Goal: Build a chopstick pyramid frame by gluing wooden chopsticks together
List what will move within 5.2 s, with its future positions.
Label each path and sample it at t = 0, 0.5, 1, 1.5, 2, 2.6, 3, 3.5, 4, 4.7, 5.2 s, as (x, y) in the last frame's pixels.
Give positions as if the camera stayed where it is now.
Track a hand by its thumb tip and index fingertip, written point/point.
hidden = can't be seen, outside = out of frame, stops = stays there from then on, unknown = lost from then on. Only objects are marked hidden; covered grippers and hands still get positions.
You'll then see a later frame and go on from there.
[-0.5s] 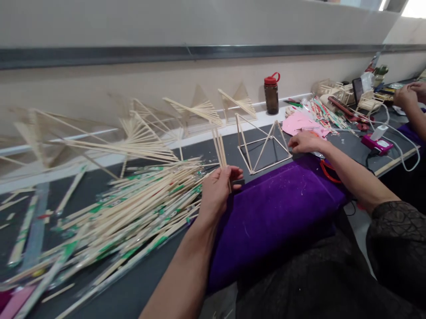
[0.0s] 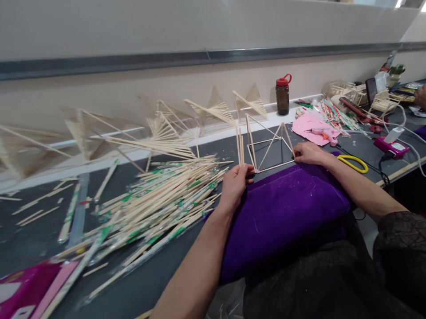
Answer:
right hand: (297, 159)/(294, 158) (297, 159)/(294, 159) (295, 159)/(291, 157) (298, 156)/(290, 154) (298, 159)/(294, 158) (312, 130)/(309, 133) (300, 154)/(302, 157) (296, 157)/(296, 157) (297, 150)/(295, 152) (275, 155)/(275, 160) (284, 227)/(284, 226)

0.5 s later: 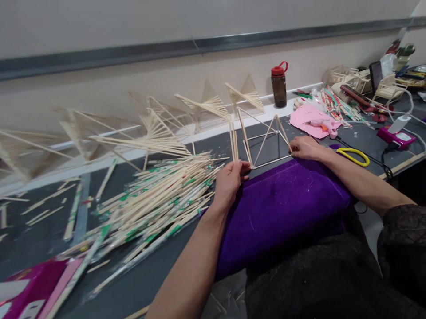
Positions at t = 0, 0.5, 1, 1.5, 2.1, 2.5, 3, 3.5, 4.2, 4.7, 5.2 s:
small bunch of bare chopsticks: (234, 151) (233, 151) (232, 149) (232, 150) (233, 150) (232, 149) (237, 149) (239, 148) (242, 148) stops
right hand: (295, 153)/(292, 154) (293, 153)/(289, 152) (296, 150)/(287, 148) (296, 153)/(292, 153) (310, 123)/(307, 125) (298, 148)/(300, 151) (294, 152)/(294, 151) (294, 144)/(293, 146) (272, 150)/(272, 155) (281, 223)/(281, 223) outside

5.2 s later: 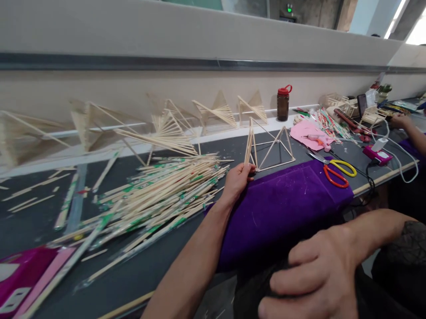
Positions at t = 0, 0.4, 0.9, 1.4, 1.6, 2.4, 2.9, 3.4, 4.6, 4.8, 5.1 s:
small bunch of bare chopsticks: (248, 151) (242, 154) (236, 156) (254, 163) (261, 166) (266, 163) (269, 160) hidden (181, 154) (179, 154) hidden
single bare wooden chopstick: hidden hidden hidden hidden hidden hidden (286, 145) (272, 165) (266, 176) stops
left hand: (254, 163)/(255, 169) (250, 159)/(252, 165) (247, 161)/(250, 165) (262, 170)/(263, 176) (268, 175)/(267, 181) (268, 174)/(272, 178) (261, 176)/(264, 179) (162, 174)/(166, 166) (209, 150)/(201, 157) (206, 156)/(205, 158) (185, 182)/(186, 172)
right hand: outside (310, 175)/(305, 177) (253, 161)/(251, 165) (252, 150)/(256, 153) (264, 140)/(265, 144) (276, 138)/(282, 141) (301, 118)/(301, 125) (274, 137)/(278, 143) (264, 147)/(270, 151) stops

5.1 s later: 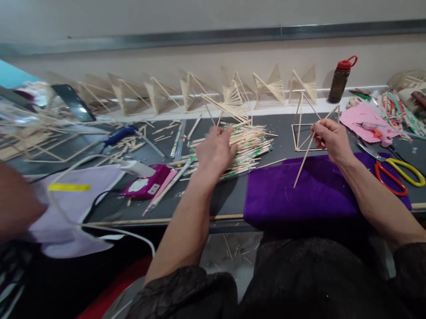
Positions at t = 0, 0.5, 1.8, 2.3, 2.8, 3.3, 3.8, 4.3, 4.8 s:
left hand: (237, 143)/(239, 136) (267, 159)/(270, 160) (215, 179)/(217, 178) (231, 177)/(231, 178) (232, 173)/(232, 174) (244, 166)/(245, 157) (246, 165)/(248, 162) (247, 145)/(246, 142) (238, 132)/(239, 129)

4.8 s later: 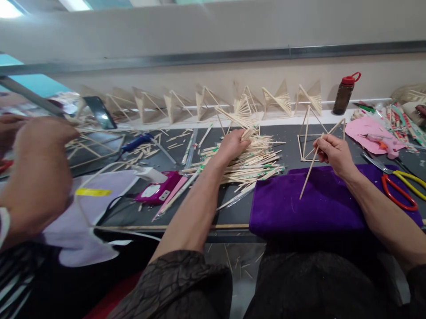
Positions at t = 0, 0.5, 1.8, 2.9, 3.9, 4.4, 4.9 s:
single bare wooden chopstick: (310, 168) (309, 170) (310, 169) (309, 165) (300, 82) (344, 43) (306, 109)
thick bundle of chopsticks: (241, 139) (217, 120) (238, 121) (265, 131) (261, 138) (253, 134) (252, 135)
chopsticks in green-printed wrapper: hidden hidden hidden (253, 110) (270, 102) (288, 44) (272, 90)
left hand: (248, 142)/(249, 138) (219, 93)/(216, 101) (249, 105)/(242, 111) (279, 128)/(275, 128) (271, 138)/(270, 134) (265, 133)/(264, 129) (262, 131)/(261, 126)
right hand: (314, 141)/(315, 148) (313, 140)/(315, 148) (313, 141)/(314, 149) (312, 134)/(311, 146) (276, 56)/(276, 66) outside/(328, 2) (291, 67)/(289, 77)

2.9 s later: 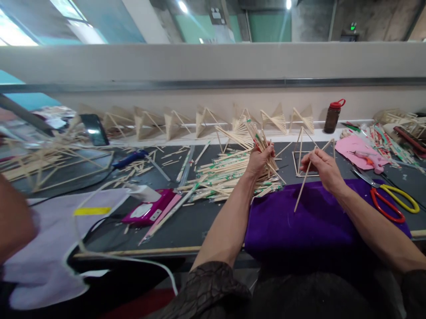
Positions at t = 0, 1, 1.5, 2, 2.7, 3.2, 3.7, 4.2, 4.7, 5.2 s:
single bare wooden chopstick: (304, 180) (294, 108) (328, 80) (300, 129) (282, 141) (291, 142) (299, 144) (296, 158) hidden hidden
thick bundle of chopsticks: (262, 149) (258, 155) (251, 152) (250, 152) (252, 153) (251, 151) (247, 153) (248, 155) (250, 155) (254, 154)
chopsticks in green-printed wrapper: (252, 130) (268, 123) (284, 79) (269, 113) hidden hidden hidden hidden hidden hidden
pale chopstick in clear wrapper: hidden hidden hidden hidden (256, 137) (268, 139) (279, 141) (275, 156) hidden hidden
left hand: (276, 146)/(271, 145) (269, 155)/(267, 151) (263, 151)/(261, 147) (259, 148)/(259, 144) (263, 152)/(263, 146) (262, 152)/(260, 147) (253, 148)/(252, 144) (254, 148)/(251, 143) (257, 146)/(255, 142) (265, 150)/(263, 146)
right hand: (305, 152)/(305, 162) (273, 88)/(274, 95) (319, 47)/(314, 53) (286, 95)/(284, 103) (254, 121)/(258, 126) unknown

